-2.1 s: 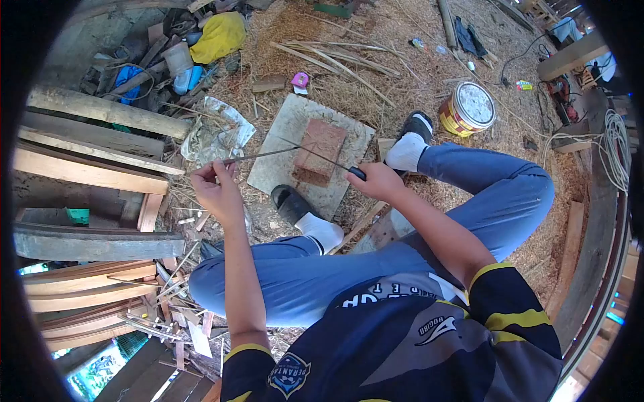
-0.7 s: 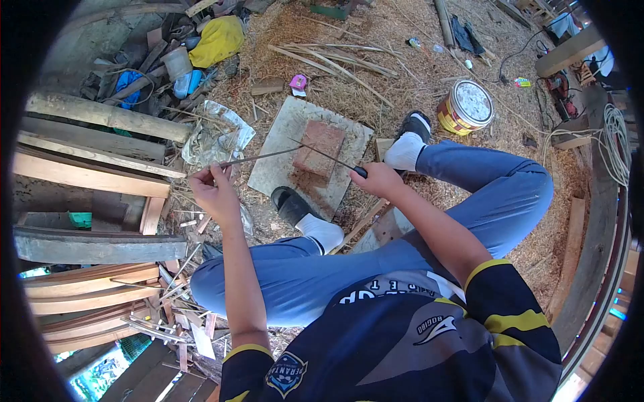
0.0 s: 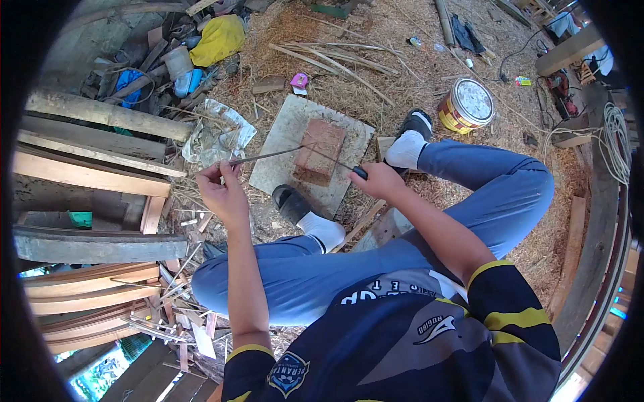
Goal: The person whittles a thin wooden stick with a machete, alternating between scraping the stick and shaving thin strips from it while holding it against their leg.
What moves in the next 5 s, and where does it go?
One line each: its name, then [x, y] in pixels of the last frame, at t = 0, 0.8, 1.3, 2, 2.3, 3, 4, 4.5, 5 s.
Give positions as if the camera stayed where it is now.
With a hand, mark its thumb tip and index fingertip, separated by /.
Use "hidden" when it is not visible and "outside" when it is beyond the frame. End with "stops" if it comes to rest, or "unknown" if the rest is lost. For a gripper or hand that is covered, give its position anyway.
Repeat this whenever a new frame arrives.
machete with black handle: [335, 162] [329, 161] [332, 159] [333, 160] [331, 161] [341, 155] [322, 163] [338, 162] [316, 162]
left hand: [224, 163]/[220, 167] [235, 162]/[229, 164] [225, 161]/[222, 165] [229, 160]/[225, 164] [229, 161]/[225, 164] [228, 162]/[223, 166] [236, 165]/[230, 167] [233, 163]/[227, 165] [242, 165]/[237, 167]
right hand: [350, 176]/[366, 181] [350, 176]/[366, 180] [348, 174]/[364, 179] [353, 176]/[368, 181] [351, 175]/[366, 181] [357, 171]/[371, 175] [345, 180]/[360, 183] [351, 175]/[365, 180] [338, 179]/[350, 181]

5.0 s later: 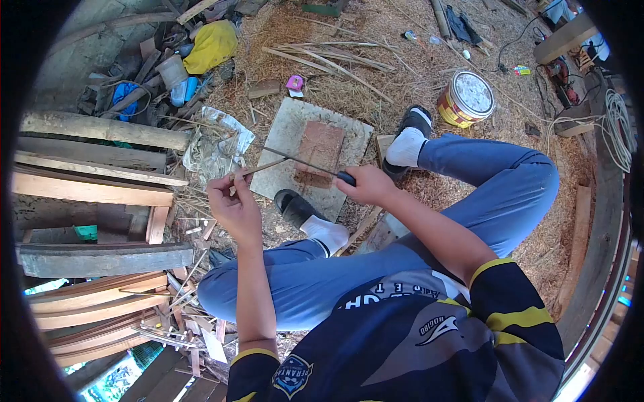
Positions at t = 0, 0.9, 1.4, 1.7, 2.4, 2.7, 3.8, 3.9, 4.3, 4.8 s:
machete with black handle: [314, 167] [334, 158] [336, 160] [343, 158] [341, 163] [332, 163] [544, 27] [567, 37] hidden hidden
thin wooden stick: [258, 169] [264, 163] [266, 162] [266, 164] [267, 165] [268, 165] [382, 67] [415, 63] [550, 59] [569, 83]
left hand: [238, 177]/[232, 178] [237, 171]/[231, 171] [240, 171]/[235, 173] [243, 173]/[238, 175] [245, 175]/[240, 177] [244, 174]/[239, 176] [189, 165]/[196, 161] [206, 148]/[212, 144] [281, 83]/[277, 81] [556, 106]/[544, 103]
right hand: [337, 183]/[349, 183] [350, 173]/[364, 176] [355, 174]/[369, 179] [359, 172]/[374, 177] [353, 177]/[368, 180] [353, 179]/[367, 181] [510, 46]/[514, 44] [539, 55]/[542, 56] [569, 53]/[575, 60] [595, 57]/[598, 61]

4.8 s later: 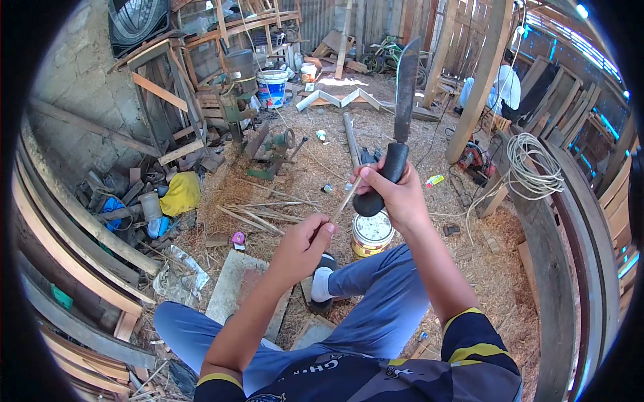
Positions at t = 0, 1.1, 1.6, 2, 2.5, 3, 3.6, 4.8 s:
machete with black handle: [401, 131] [301, 221] [290, 226] [287, 228] [290, 229] [298, 229] [297, 227] [290, 226]
thin wooden stick: [342, 207] [308, 207] [308, 222] [308, 221] [311, 228] [293, 249] [284, 246] [307, 226]
left hand: [331, 229]/[331, 229] [292, 225]/[295, 232] [297, 235]/[297, 241] [298, 231]/[299, 233] [296, 240]/[298, 238] [288, 247]/[288, 254] [283, 250]/[284, 252] [292, 237]/[295, 241]
right hand: [366, 169]/[378, 166] [331, 230]/[339, 223] [319, 220]/[331, 225] [318, 218]/[327, 222] [317, 219]/[328, 219] [330, 218]/[340, 221] [333, 222]/[342, 227] [323, 215]/[332, 220]

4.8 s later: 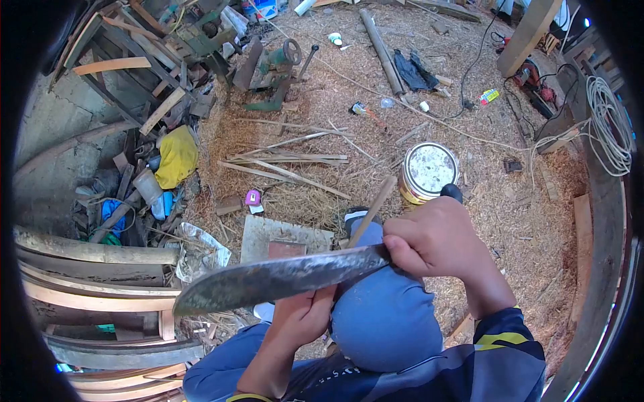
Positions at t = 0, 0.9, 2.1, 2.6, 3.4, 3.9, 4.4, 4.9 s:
machete with black handle: [322, 270] [327, 247] [339, 255] [333, 275] [329, 275] [339, 256] [331, 274] [340, 255]
thin wooden stick: [352, 241] [324, 297] [315, 295] [353, 251] [349, 248] [330, 287] [351, 246] [330, 298]
left hand: [329, 276]/[334, 272] [312, 311]/[315, 318] [308, 311]/[314, 319] [331, 292]/[337, 296] [328, 282]/[337, 281] [324, 302]/[332, 305] [333, 281]/[343, 286] [324, 307]/[332, 316]
right hand: [386, 242]/[402, 243] [407, 240]/[419, 245] [413, 243]/[427, 245] [397, 250]/[417, 249] [390, 248]/[413, 248] [411, 243]/[426, 245] [393, 246]/[414, 245] [413, 243]/[427, 245]

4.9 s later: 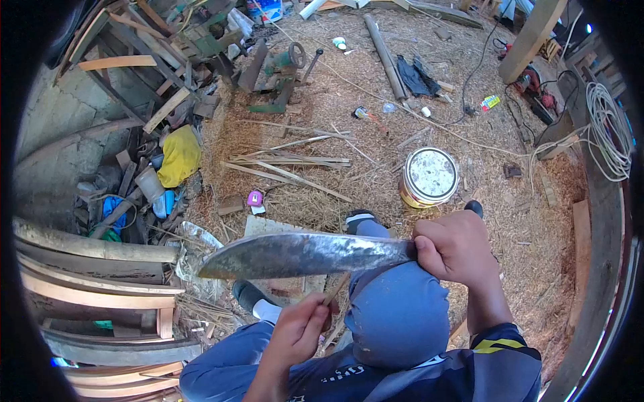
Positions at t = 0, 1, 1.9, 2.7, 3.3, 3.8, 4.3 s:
machete with black handle: [342, 253] [336, 264] [334, 260] [340, 256] [338, 257] [333, 272] [342, 259]
thin wooden stick: [331, 295] [321, 299] [314, 292] [318, 290] [323, 294] [343, 249] [325, 297]
left hand: [326, 304]/[333, 313] [311, 315]/[317, 317] [308, 309]/[313, 309] [312, 307]/[318, 307] [311, 307]/[322, 307] [323, 288]/[330, 290] [316, 314]/[326, 317]
right hand: [413, 242]/[427, 245] [404, 249]/[424, 250] [405, 247]/[420, 250] [409, 248]/[424, 250] [409, 247]/[423, 248] [397, 251]/[417, 251] [411, 250]/[427, 250]

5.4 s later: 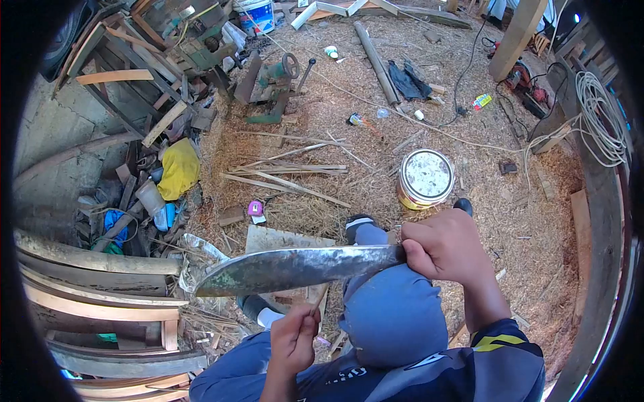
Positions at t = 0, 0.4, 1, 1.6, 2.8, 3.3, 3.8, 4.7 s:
machete with black handle: [334, 263] [323, 276] [320, 262] [324, 275] [343, 245] [331, 261] [332, 270] [338, 264]
thin wooden stick: [318, 300] [333, 251] [342, 236] [348, 248] [320, 292] [328, 284] [353, 245] [347, 283]
left hand: [310, 312]/[320, 313] [317, 285]/[329, 289] [326, 278]/[335, 294] [334, 276]/[345, 273] [310, 309]/[315, 315] [327, 298]/[329, 300] [338, 282]/[341, 275] [337, 292]/[337, 294]
right hand: [402, 245]/[419, 246] [386, 252]/[405, 251] [389, 246]/[406, 246] [379, 244]/[402, 242] [406, 235]/[421, 237] [396, 241]/[414, 242] [396, 245]/[411, 246] [402, 244]/[417, 245]

